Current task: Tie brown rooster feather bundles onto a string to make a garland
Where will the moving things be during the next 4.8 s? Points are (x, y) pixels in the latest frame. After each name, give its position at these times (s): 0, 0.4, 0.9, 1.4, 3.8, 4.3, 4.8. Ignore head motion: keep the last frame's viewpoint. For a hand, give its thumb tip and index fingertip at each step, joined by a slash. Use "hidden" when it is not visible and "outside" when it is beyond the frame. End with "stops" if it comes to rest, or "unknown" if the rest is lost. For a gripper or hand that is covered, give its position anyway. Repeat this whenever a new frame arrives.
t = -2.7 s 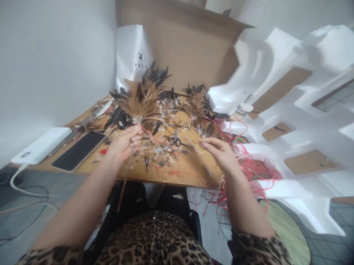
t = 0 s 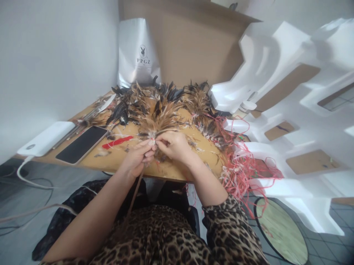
brown and black feather duster on a stick: (155, 122) (155, 124) (146, 123) (145, 124) (154, 119) (155, 119) (157, 118)
red binding string: hidden hidden hidden hidden (180, 182) (181, 184) (174, 167)
left hand: (157, 143)/(154, 146) (156, 145)/(155, 145) (148, 141)/(145, 142) (146, 141)/(144, 141) unknown
right hand: (158, 142)/(156, 143) (155, 141)/(156, 143) (150, 143)/(151, 145) (146, 141)/(148, 144) (153, 136)/(157, 140) (153, 136)/(157, 139) (156, 135)/(159, 138)

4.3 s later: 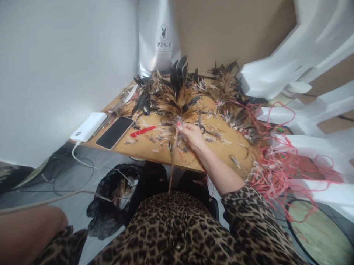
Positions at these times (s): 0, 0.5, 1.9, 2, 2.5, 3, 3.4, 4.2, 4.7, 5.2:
brown and black feather duster on a stick: (179, 108) (181, 107) (181, 110) (181, 111) (176, 110) (182, 112) (177, 111) (169, 111) stops
red binding string: (205, 175) (198, 158) (175, 129) (174, 129) (172, 128) (176, 128) (174, 127) (199, 156) stops
small brown feather bundle: hidden hidden hidden hidden hidden hidden (245, 117) (246, 119) (248, 117) (194, 124)
right hand: (177, 126)/(180, 130) (180, 124)/(182, 128) (178, 130)/(177, 127) (178, 130)/(176, 128) (174, 132)/(177, 133) (177, 130)/(178, 133) (178, 129)/(177, 131) (245, 128)/(247, 130) (244, 122)/(243, 124) (180, 125)/(183, 126)

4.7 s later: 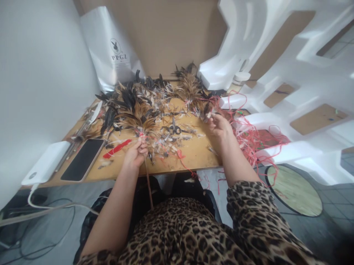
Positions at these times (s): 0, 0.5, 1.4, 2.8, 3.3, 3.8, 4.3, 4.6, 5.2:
brown and black feather duster on a stick: (139, 121) (140, 123) (141, 123) (141, 113) (142, 118) (170, 131) (144, 124) (130, 108) (136, 112)
red binding string: (180, 156) (180, 156) (180, 156) hidden (171, 156) (179, 147) (195, 137) (195, 142) (162, 156)
small brown feather bundle: (209, 110) (156, 131) (145, 128) hidden hidden hidden hidden hidden hidden
left hand: (143, 140)/(141, 140) (143, 140)/(142, 139) (144, 139)/(144, 139) (140, 136)/(142, 132) (140, 142)/(142, 141) (148, 150)/(152, 138) (123, 150)/(125, 152) (134, 139)/(131, 142) (141, 138)/(140, 140)
right hand: (210, 115)/(210, 116) (151, 133)/(155, 133) (141, 136)/(147, 136) unknown

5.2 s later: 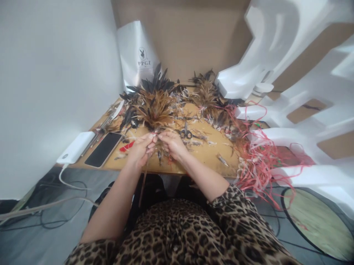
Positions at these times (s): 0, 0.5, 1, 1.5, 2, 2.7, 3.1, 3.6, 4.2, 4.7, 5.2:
brown and black feather duster on a stick: (154, 113) (150, 114) (163, 111) (167, 110) (163, 113) (157, 115) (158, 114) (160, 114) (161, 118) (163, 117) (164, 117)
red binding string: (173, 157) (169, 156) (179, 164) (180, 165) (182, 165) (189, 160) (189, 160) (189, 160) (189, 160) (186, 160) (178, 163)
small brown feather bundle: hidden hidden hidden hidden (221, 117) (221, 118) (224, 118) (206, 111) (163, 128) (163, 127) hidden
left hand: (156, 137)/(155, 139) (153, 135)/(152, 137) (159, 138)/(159, 131) (162, 131)/(163, 134) (163, 133)/(162, 136) (159, 136)/(156, 138) (158, 138)/(157, 138) (162, 138)/(161, 138) (162, 138)/(162, 140) (164, 138)/(165, 140) (157, 137)/(159, 137)
right hand: (156, 134)/(161, 138) (153, 134)/(157, 138) (156, 130)/(158, 131) (161, 132)/(163, 137) (162, 133)/(163, 135) (216, 125)/(220, 126) (219, 122)/(221, 125) (199, 124)/(202, 127) (162, 140)/(163, 139) (161, 138)/(163, 137) (159, 142)/(158, 148)

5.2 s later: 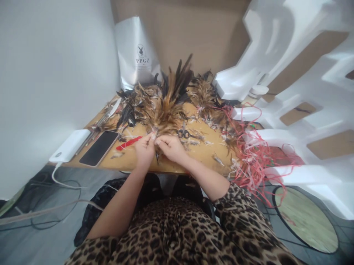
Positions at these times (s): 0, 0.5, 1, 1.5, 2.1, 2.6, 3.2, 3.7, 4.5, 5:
brown and black feather duster on a stick: (163, 116) (170, 119) (172, 132) (150, 117) (155, 113) (152, 120) (154, 128) (157, 126) (163, 125) (165, 126)
red binding string: (176, 162) (187, 158) (190, 155) (209, 152) (167, 153) (167, 155) (165, 169) (172, 169) (172, 170) (169, 173)
left hand: (155, 136)/(157, 136) (155, 142)/(156, 135) (148, 145)/(152, 135) (137, 144)/(138, 144) (156, 136)/(155, 139) (154, 142)/(152, 144) (154, 150)/(153, 156) (155, 146)/(153, 144) (155, 145)/(152, 139) (154, 145)/(153, 139)
right hand: (157, 141)/(156, 147) (162, 134)/(163, 138) (159, 125)/(161, 127) (192, 130)/(193, 128) (157, 137)/(155, 140) (161, 141)/(164, 149) (166, 138)/(168, 148) (168, 145)/(168, 151) (158, 145)/(156, 147) (154, 149)/(156, 150)

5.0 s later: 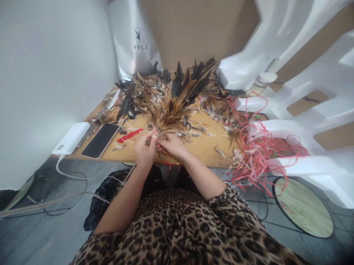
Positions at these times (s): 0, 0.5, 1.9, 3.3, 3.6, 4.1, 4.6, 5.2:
brown and black feather duster on a stick: (166, 118) (164, 117) (164, 112) (159, 113) (157, 114) (158, 114) stops
red binding string: (170, 165) (167, 156) (170, 157) (188, 158) stops
small brown feather bundle: hidden hidden hidden (215, 105) (214, 104) (215, 104) (193, 111) (163, 126)
left hand: (155, 137)/(154, 131) (155, 136)/(154, 130) (156, 132)/(157, 125) (162, 134)/(160, 133) (161, 134)/(159, 134) (163, 134)/(160, 134) (165, 134)/(163, 132) (160, 131)/(162, 133)
right hand: (155, 141)/(157, 142) (158, 135)/(162, 142) (155, 130)/(159, 136) (216, 112)/(213, 114) (211, 109)/(216, 111) (218, 109)/(221, 110) (193, 116)/(196, 116) (162, 131)/(166, 133)

